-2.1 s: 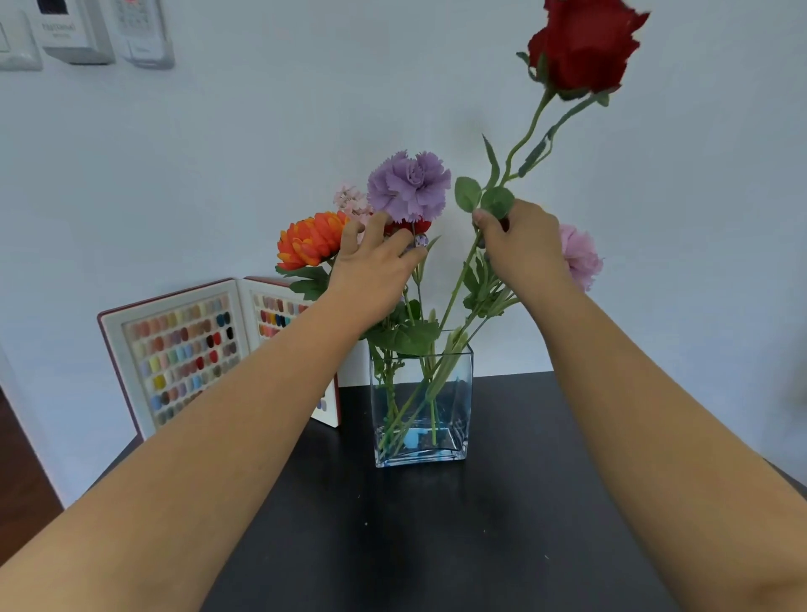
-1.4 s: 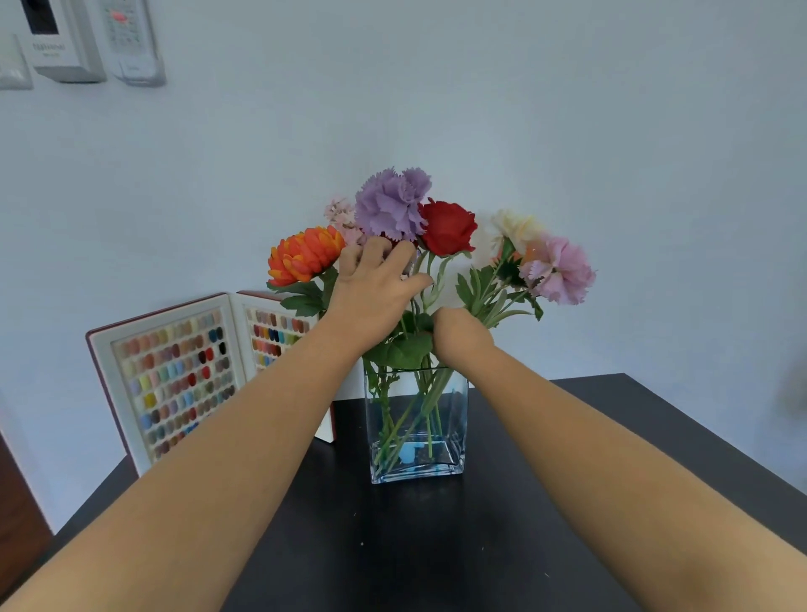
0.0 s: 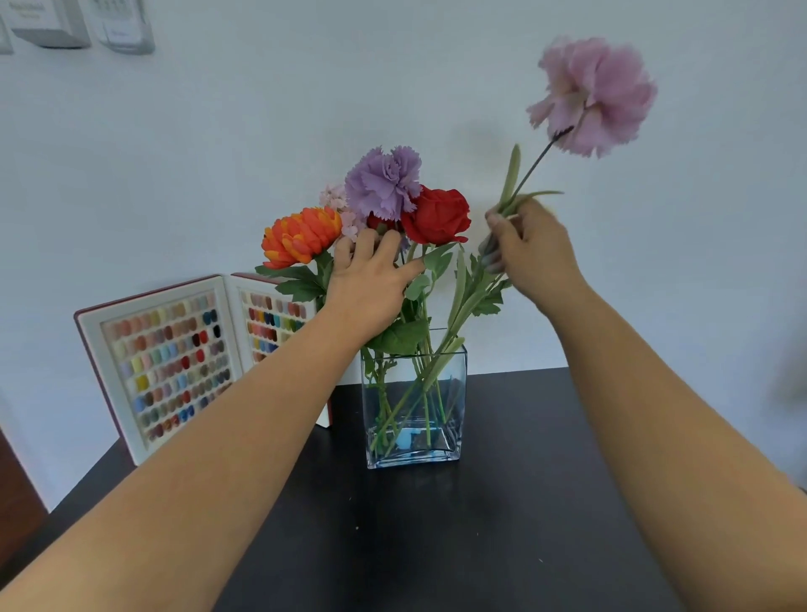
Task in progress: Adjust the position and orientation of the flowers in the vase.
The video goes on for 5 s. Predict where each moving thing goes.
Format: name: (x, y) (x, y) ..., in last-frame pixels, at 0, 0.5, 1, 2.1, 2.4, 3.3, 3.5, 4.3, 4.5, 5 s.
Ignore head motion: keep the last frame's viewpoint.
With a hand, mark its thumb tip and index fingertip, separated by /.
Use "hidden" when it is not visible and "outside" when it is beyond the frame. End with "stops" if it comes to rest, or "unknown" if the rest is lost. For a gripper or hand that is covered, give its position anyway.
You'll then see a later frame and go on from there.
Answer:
light pink carnation: (595, 97) (535, 117) (467, 164) (411, 170) (418, 170) (410, 172) (408, 172) (394, 176) (379, 180) (390, 165)
cream carnation: (528, 219) (528, 219) (528, 219) (523, 232) (536, 196) (563, 77) (556, 50) (510, 169) (505, 180) (508, 180)
coral pink chrysanthemum: (543, 260) (543, 260) (543, 260) (527, 261) (492, 176) (488, 54) (480, 27) (448, 163) (434, 189) (424, 204)
purple carnation: (383, 183) (381, 183) (368, 188) (370, 209) (370, 207) (366, 206) (365, 207) (355, 213) (354, 223) (356, 213)
left hand: (383, 286)/(403, 270) (398, 276)/(411, 263) (428, 282)/(417, 270) (418, 284)/(403, 290) (416, 285)/(402, 290) (411, 285)/(398, 290) stops
right hand: (495, 214)/(492, 223) (455, 234)/(456, 244) (420, 268)/(438, 279) (454, 316)/(460, 327) (465, 292)/(463, 301) (480, 233)/(481, 237) (478, 219)/(483, 221) (447, 300)/(455, 304) (442, 321)/(450, 323) (441, 324)/(437, 324)

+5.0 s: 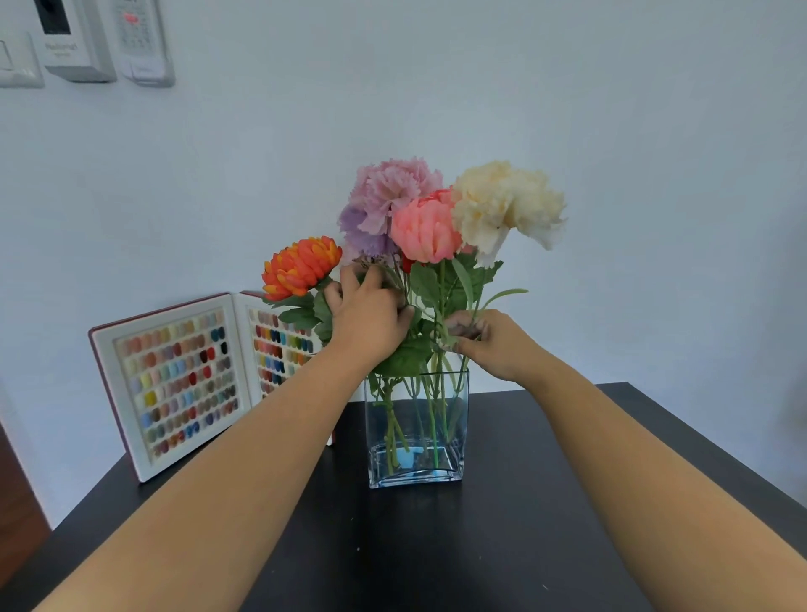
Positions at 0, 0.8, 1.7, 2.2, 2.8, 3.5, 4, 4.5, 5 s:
light pink carnation: (393, 191) (371, 215) (429, 198) (399, 218) (371, 251) stops
cream carnation: (507, 206) (498, 208) (504, 187) (478, 212) stops
coral pink chrysanthemum: (426, 227) (422, 254) (507, 239) (501, 243) (518, 246) (527, 238) (547, 218) (565, 275) (562, 245)
orange chrysanthemum: (301, 268) (298, 270) (298, 274) (297, 274) (292, 276) (292, 276) (304, 264) (287, 288) (285, 288)
purple carnation: (361, 235) hidden (384, 232) (353, 243) hidden hidden hidden (396, 271) (396, 271)
left hand: (412, 302)/(397, 309) (408, 326)/(394, 327) (428, 300)/(419, 304) (420, 321)/(405, 318) (321, 367)/(313, 360) (387, 395)/(351, 353) (349, 345)/(354, 345) (345, 362)/(348, 374) (362, 365)/(355, 349)
right hand: (443, 343)/(439, 343) (456, 329)/(452, 326) (469, 332)/(466, 328) (474, 350)/(481, 355) (474, 360)/(481, 342) (461, 352)/(466, 358) (465, 342)/(463, 350) (465, 356)/(463, 357) (484, 337)/(473, 338)

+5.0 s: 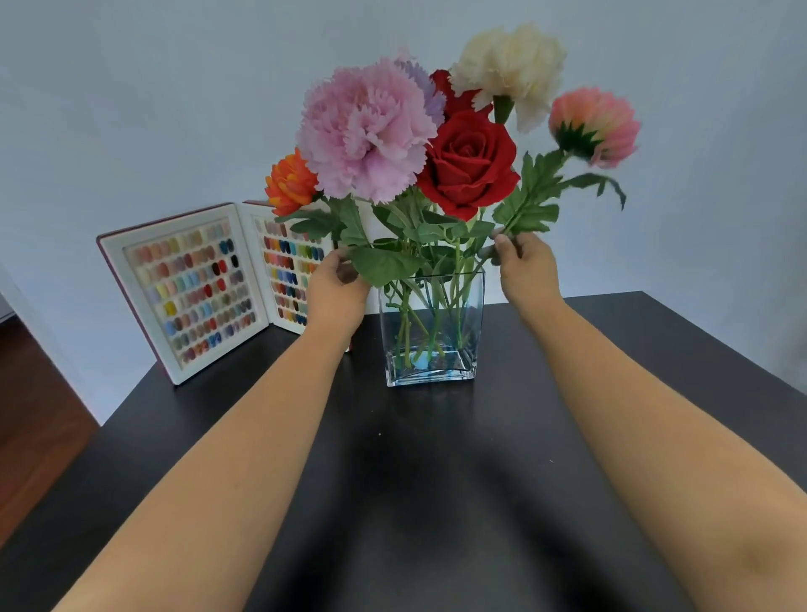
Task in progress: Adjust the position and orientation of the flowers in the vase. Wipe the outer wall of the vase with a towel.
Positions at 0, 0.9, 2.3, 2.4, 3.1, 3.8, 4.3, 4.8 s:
coral pink chrysanthemum: (594, 126) (579, 69) (592, 171) stops
orange chrysanthemum: (291, 183) (277, 203) (284, 213) stops
dark blue towel: hidden hidden outside outside outside outside (767, 439) (545, 359)
left hand: (376, 269)/(368, 253) (367, 271)/(371, 255) (490, 369)/(495, 365) (521, 371)/(528, 365) outside outside (745, 375)/(742, 338) (524, 345)/(530, 319)
right hand: (501, 237)/(489, 238) (494, 220)/(495, 225) (553, 325)/(537, 305) (583, 331)/(567, 308) outside outside (781, 412)/(786, 366) (550, 364)/(540, 343)

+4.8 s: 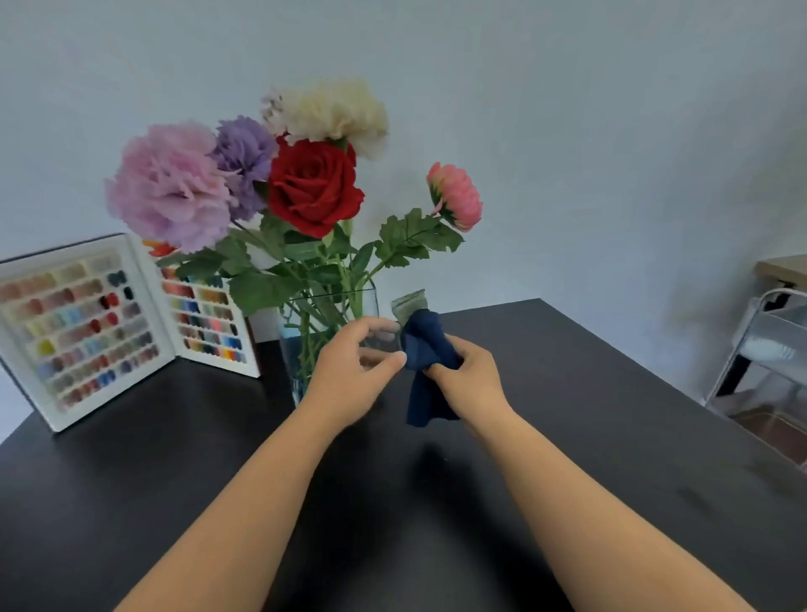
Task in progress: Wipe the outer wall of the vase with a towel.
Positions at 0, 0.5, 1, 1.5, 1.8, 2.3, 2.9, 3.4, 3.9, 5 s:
dark blue towel: (429, 363) (330, 323) (293, 354) (306, 346) (313, 380) (336, 334) (353, 333) (366, 319) (378, 372) (314, 398)
left hand: (402, 352)/(403, 327) (244, 343)/(248, 333) (267, 311)/(284, 305) (288, 318)/(286, 302) (278, 319)/(292, 313) (252, 319)/(282, 318) (297, 356)/(295, 337) (302, 365)/(296, 340) (301, 364)/(296, 338) (281, 342)/(297, 333)
right hand: (433, 368)/(422, 350) (360, 313)/(321, 302) (296, 370)/(286, 349) (333, 344)/(303, 339) (342, 383)/(312, 378) (360, 336)/(331, 327) (373, 334)/(349, 327) (392, 316)/(362, 312) (403, 373)/(373, 364) (342, 405)/(310, 391)

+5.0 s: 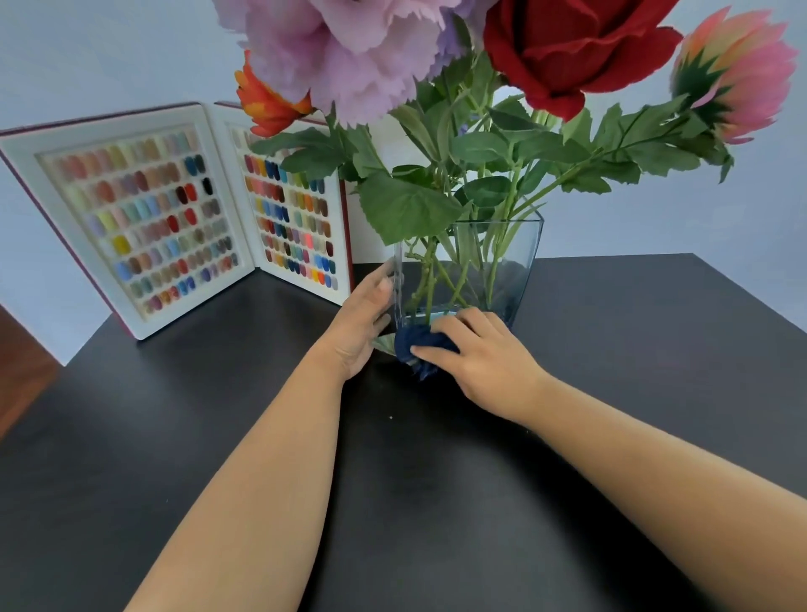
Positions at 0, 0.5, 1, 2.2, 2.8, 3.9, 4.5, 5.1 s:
dark blue towel: (422, 348) (464, 348) (417, 349) (480, 345) (498, 235) (523, 272) (508, 251) (432, 288)
left hand: (400, 278)/(408, 265) (425, 283)/(403, 253) (424, 269)/(408, 247) (424, 276)/(408, 253) (422, 275)/(405, 253) (425, 287)/(410, 261) (424, 295)/(406, 262) (351, 245)/(405, 269)
right hand: (458, 363)/(422, 341) (503, 355)/(471, 341) (452, 348)/(422, 345) (511, 350)/(481, 341) (529, 234)/(496, 222) (548, 282)/(518, 267) (532, 249)/(503, 235) (465, 297)/(433, 280)

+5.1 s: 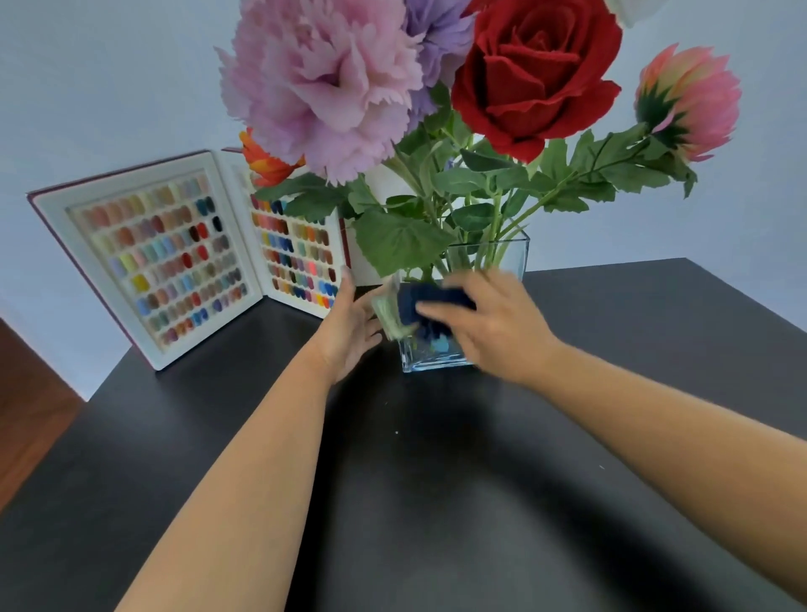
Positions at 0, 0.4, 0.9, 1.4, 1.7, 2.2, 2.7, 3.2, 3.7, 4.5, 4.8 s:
dark blue towel: (429, 307) (411, 351) (455, 307) (499, 258) (486, 347) (515, 272) (510, 302) (499, 349) (566, 380) outside outside
left hand: (352, 271)/(404, 289) (350, 275)/(402, 293) (360, 284)/(400, 292) (419, 314)/(403, 294) (417, 319)/(402, 291) (413, 319)/(403, 291) (413, 320)/(401, 291) (414, 319)/(401, 292) (456, 342)/(442, 317) outside outside
right hand: (460, 313)/(430, 298) (449, 364)/(416, 346) (490, 314)/(455, 301) (538, 258)/(493, 251) (518, 348)/(486, 341) (544, 279)/(509, 266) (550, 305)/(509, 299) (530, 364)/(499, 351) (577, 335)/(566, 336) outside outside

